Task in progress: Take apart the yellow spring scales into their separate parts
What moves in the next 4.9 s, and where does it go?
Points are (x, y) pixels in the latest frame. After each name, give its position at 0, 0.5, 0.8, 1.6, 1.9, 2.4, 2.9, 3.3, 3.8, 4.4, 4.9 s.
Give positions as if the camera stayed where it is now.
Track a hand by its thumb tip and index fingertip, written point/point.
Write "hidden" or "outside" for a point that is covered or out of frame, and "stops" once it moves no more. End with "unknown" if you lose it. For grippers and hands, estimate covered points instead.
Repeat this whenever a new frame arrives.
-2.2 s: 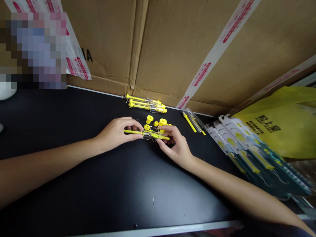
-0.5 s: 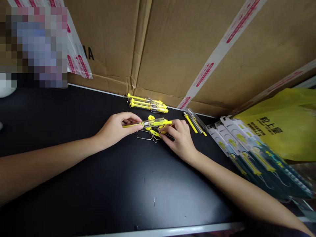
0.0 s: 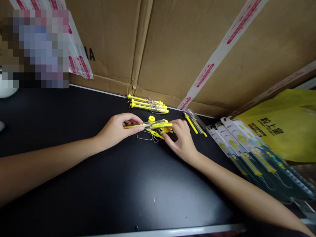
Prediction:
yellow scale rod with metal spring: (140, 126) (142, 132) (143, 131) (137, 130) (136, 131) (137, 135) (137, 134) (137, 134) (141, 143) (141, 143) (145, 143)
clear plastic scale tube: (157, 124) (160, 132) (163, 129) (166, 128) (172, 128) (180, 127) (195, 110) (181, 118) (190, 123) stops
flat yellow spring holder: hidden hidden hidden hidden hidden (158, 131) (151, 139) (151, 139) (155, 145) stops
metal wire hook: hidden hidden hidden (105, 129) (106, 128) (107, 128) (107, 128) (107, 128) (111, 131) (114, 129) (116, 125)
left hand: (144, 129)/(142, 124) (144, 139)/(148, 130) (143, 136)/(147, 129) (144, 134)/(147, 127) (144, 134)/(147, 128) (144, 141)/(147, 132) (143, 138)/(147, 133) (143, 138)/(147, 133) (145, 147)/(149, 142) (142, 146)/(152, 142) (146, 147)/(148, 144)
right hand: (164, 134)/(164, 129) (169, 134)/(170, 128) (181, 126)/(178, 126) (183, 125)/(180, 126) (176, 128)/(176, 125) (169, 133)/(168, 126) (192, 109)/(193, 110) (183, 122)/(184, 113) (162, 148)/(160, 136) (157, 150)/(153, 147) (158, 149)/(152, 148)

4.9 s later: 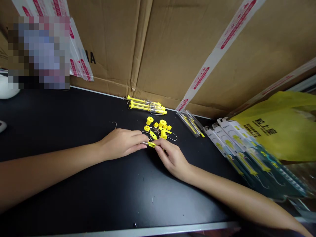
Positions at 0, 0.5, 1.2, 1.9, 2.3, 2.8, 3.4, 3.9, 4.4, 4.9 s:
yellow scale rod with metal spring: (144, 143) hidden hidden (139, 137) (139, 138) (138, 138) (145, 145) (158, 142) (138, 152) (149, 146)
flat yellow spring holder: (152, 145) (152, 148) (165, 138) (165, 130) (161, 128) (158, 130) stops
round yellow end cap: hidden hidden hidden hidden hidden hidden hidden hidden (147, 128) (152, 146)
left hand: (144, 146)/(146, 143) (144, 148)/(145, 149) (144, 142)/(146, 139) (144, 139)/(145, 136) (144, 141)/(145, 137) (143, 141)/(147, 136) (144, 148)/(155, 137) (144, 146)/(153, 136) (145, 146)/(148, 141) (145, 148)/(148, 147)
right hand: (156, 149)/(150, 148) (156, 148)/(150, 152) (169, 139)/(164, 146) (163, 131)/(161, 130) (163, 128)/(158, 126) (165, 129)/(159, 128) (150, 150)/(151, 146) (166, 146)/(165, 146) (151, 166)/(152, 162) (155, 149)/(154, 138)

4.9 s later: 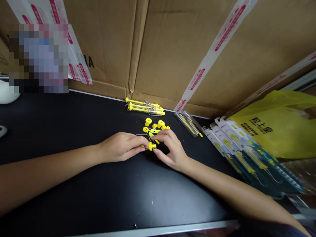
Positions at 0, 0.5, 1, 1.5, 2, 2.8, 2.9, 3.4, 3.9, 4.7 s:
yellow scale rod with metal spring: (148, 146) (149, 143) (143, 142) (143, 148) (147, 157) (145, 158) (145, 159) (145, 151) (145, 155) (146, 155)
metal wire hook: hidden hidden (152, 148) (149, 156) (150, 162) (147, 163) (147, 164) (147, 158) (146, 162) (146, 162)
round yellow end cap: (151, 146) (147, 144) (138, 143) (137, 149) hidden hidden hidden hidden hidden hidden
left hand: (143, 149)/(147, 148) (143, 146)/(152, 142) (141, 147)/(143, 142) (144, 165)/(138, 151) (143, 170)/(141, 156) (147, 170)/(136, 157) (146, 169)/(136, 158) (147, 172)/(136, 153) stops
right hand: (154, 149)/(152, 139) (151, 153)/(152, 152) (153, 156)/(157, 157) (148, 172)/(154, 156) (147, 176)/(149, 153) (152, 158)/(152, 158) (150, 158)/(153, 161) (151, 147)/(154, 154) (150, 151)/(154, 156) (150, 151)/(155, 158)

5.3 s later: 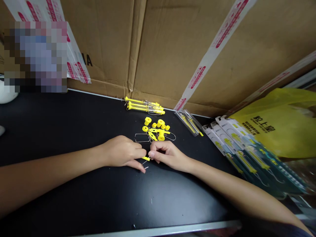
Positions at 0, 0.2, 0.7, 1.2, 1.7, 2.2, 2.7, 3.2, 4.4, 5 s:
yellow scale rod with metal spring: (146, 158) (146, 158) (144, 160) (141, 146) (141, 145) (144, 145) (143, 147) (140, 134) (136, 133) (140, 137)
metal wire hook: (146, 164) (146, 162) (149, 154) (152, 139) hidden hidden hidden hidden hidden hidden
round yellow end cap: hidden hidden hidden (134, 147) (135, 145) (142, 145) (147, 149) (161, 135) (168, 131) (166, 137)
left hand: (146, 171)/(134, 157) (147, 168)/(135, 158) (146, 162)/(136, 157) (140, 149)/(138, 147) (136, 148)/(139, 145) (140, 149)/(147, 139) (143, 151)/(151, 136) (141, 136)/(141, 135) (138, 130)/(137, 132) (140, 136)/(139, 135)
right hand: (149, 153)/(156, 160) (150, 152)/(158, 159) (152, 146)/(157, 154) (155, 141)/(159, 142) (149, 143)/(146, 141) (148, 155)/(147, 139) (149, 152)/(147, 147) (160, 138)/(163, 132) (169, 135)/(169, 132) (165, 141)/(169, 137)

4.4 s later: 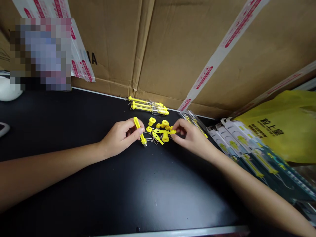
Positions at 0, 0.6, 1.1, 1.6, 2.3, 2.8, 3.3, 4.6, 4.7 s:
yellow scale rod with metal spring: (141, 134) (145, 138) (163, 140) (196, 126) hidden hidden hidden (191, 128) (191, 128)
round yellow end cap: (173, 132) (170, 138) stops
yellow spring scale: (150, 109) (150, 109) (150, 109) (150, 109) (150, 109) (150, 109) (150, 109) (161, 144) (161, 144)
left hand: (144, 130)/(142, 133) (145, 136)/(144, 136) (148, 144)/(148, 142) (147, 143)/(151, 141) (146, 146)/(150, 149) (143, 135)/(148, 135) (136, 116)/(142, 102) (144, 139)/(150, 133) (144, 140)/(151, 135)
right hand: (174, 136)/(174, 133) (170, 142)/(174, 138) (171, 142)/(171, 142) (191, 114)/(203, 120) (183, 123)/(183, 122) (176, 125)/(172, 122) (177, 123)/(173, 122) (200, 148)/(186, 155) (195, 150)/(185, 156)

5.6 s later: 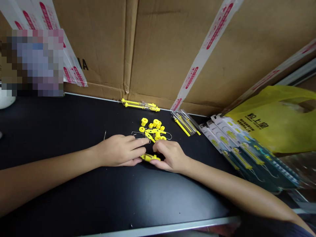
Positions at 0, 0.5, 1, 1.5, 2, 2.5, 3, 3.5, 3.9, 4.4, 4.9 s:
yellow spring scale: (142, 156) (143, 151) (142, 150) (141, 154) (141, 152) (141, 147) stops
left hand: (140, 158)/(141, 152) (142, 154)/(144, 145) (141, 154)/(144, 144) (140, 157)/(142, 148) (139, 156)/(141, 148) (139, 151)/(142, 142) stops
right hand: (150, 163)/(155, 156) (154, 159)/(160, 158) (155, 159)/(160, 157) (154, 159)/(161, 161) (154, 161)/(160, 160) (154, 153)/(159, 152) (153, 152)/(155, 148) (153, 152)/(155, 149) (154, 149)/(156, 153) (153, 151)/(155, 152) (152, 153)/(155, 149)

